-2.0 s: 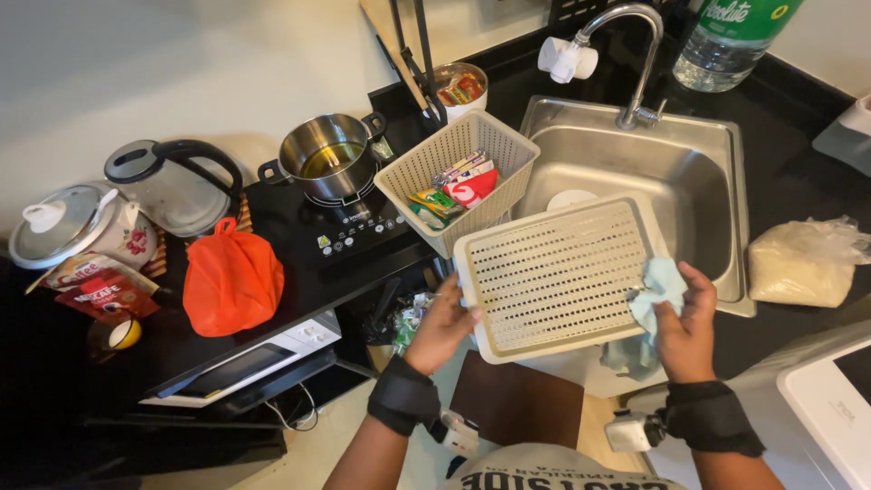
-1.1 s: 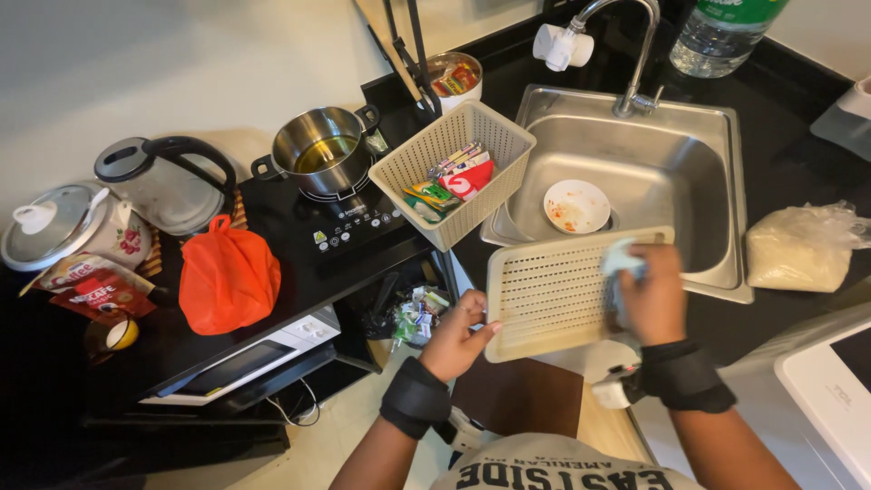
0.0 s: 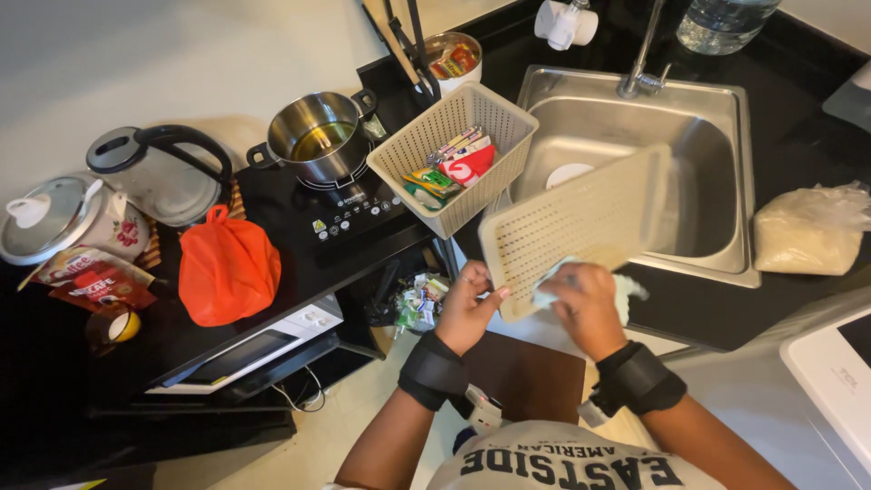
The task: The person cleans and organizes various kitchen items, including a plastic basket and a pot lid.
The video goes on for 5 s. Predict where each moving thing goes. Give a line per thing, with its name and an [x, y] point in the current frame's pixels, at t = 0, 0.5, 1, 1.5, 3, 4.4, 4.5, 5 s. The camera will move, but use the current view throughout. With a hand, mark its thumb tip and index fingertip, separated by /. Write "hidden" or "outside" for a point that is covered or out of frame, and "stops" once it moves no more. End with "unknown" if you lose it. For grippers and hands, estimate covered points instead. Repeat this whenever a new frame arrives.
beige perforated plastic lid: [577, 229] [569, 225] [572, 261] [573, 257] [558, 265] stops
light blue cloth: [578, 284] [557, 306] [582, 268] [579, 272] [611, 334] [614, 358] stops
left hand: [507, 292]/[496, 279] [499, 293]/[486, 279] [505, 306]/[499, 293] [512, 311]/[507, 298] [442, 251]/[426, 239] [466, 229]/[442, 190] [467, 229]/[443, 181] [467, 230]/[448, 194]
right hand: [560, 304]/[544, 287] [571, 290]/[564, 275] [587, 249]/[585, 235] [586, 237]/[586, 224] [633, 313]/[628, 289] [627, 338]/[621, 318] stops

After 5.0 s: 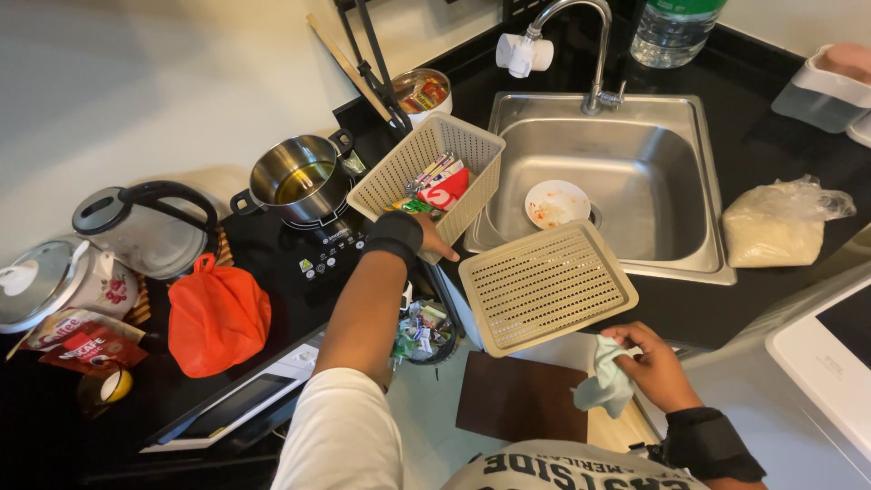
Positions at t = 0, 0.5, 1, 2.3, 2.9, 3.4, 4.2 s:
light blue cloth: [607, 378] [606, 381] [610, 382] [586, 345] [590, 339] [635, 389] [615, 358]
green and yellow Tang packet: [411, 206] [411, 206] [426, 204] [562, 309] [560, 310] [560, 307] [572, 305]
left hand: [453, 260]/[433, 226] [453, 256]/[424, 227] [449, 244]/[426, 210] [547, 328]/[559, 296] [547, 325]/[549, 300] [537, 314]/[537, 301] [549, 315]/[548, 303]
right hand: [615, 359]/[605, 338] [619, 364]/[606, 340] [622, 361]/[609, 338] [606, 314]/[598, 306] [607, 314]/[603, 303] [645, 363]/[638, 347] [625, 330]/[637, 293]

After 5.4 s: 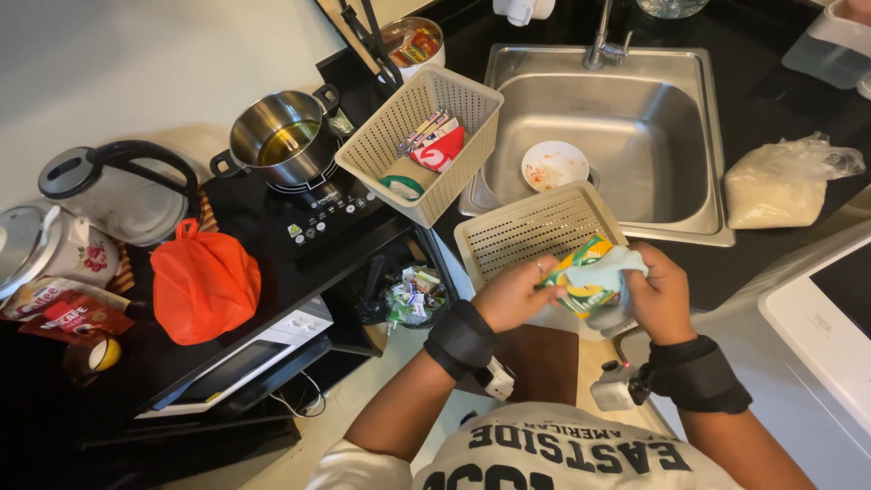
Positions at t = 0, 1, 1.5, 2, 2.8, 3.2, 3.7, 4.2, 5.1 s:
light blue cloth: [611, 279] [575, 312] [586, 311] [591, 317] [585, 301] [585, 298] [583, 307] [580, 319] [623, 343]
green and yellow Tang packet: [582, 275] [555, 282] [558, 260] [549, 243] [559, 245] [557, 254] [556, 260] [558, 260] [604, 275]
left hand: [562, 291]/[558, 281] [528, 271]/[544, 239] [538, 286]/[537, 218] [540, 281]/[547, 231] [551, 284]/[560, 248] [557, 286]/[569, 251] [558, 288]/[570, 250] [556, 288]/[570, 249] [568, 311]/[587, 265]
right hand: [626, 270]/[618, 257] [584, 297]/[578, 253] [599, 292]/[607, 241] [570, 306]/[577, 265] [563, 287]/[574, 266] [566, 288]/[572, 277] [570, 286]/[575, 279] [579, 285]/[577, 276] [622, 297]/[630, 269]

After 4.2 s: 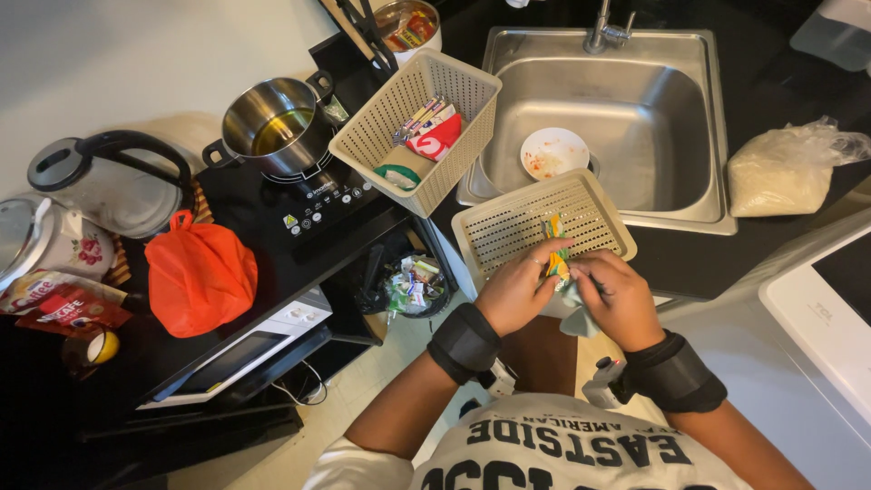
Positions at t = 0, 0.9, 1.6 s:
light blue cloth: [578, 310] [622, 333] [670, 309]
green and yellow Tang packet: [557, 250] [604, 265] [679, 247]
left hand: [554, 279]/[568, 239] [566, 302]/[586, 255] [430, 229]/[414, 197]
right hand: [578, 276]/[576, 266] [622, 287]/[630, 258] [698, 265]/[719, 272]

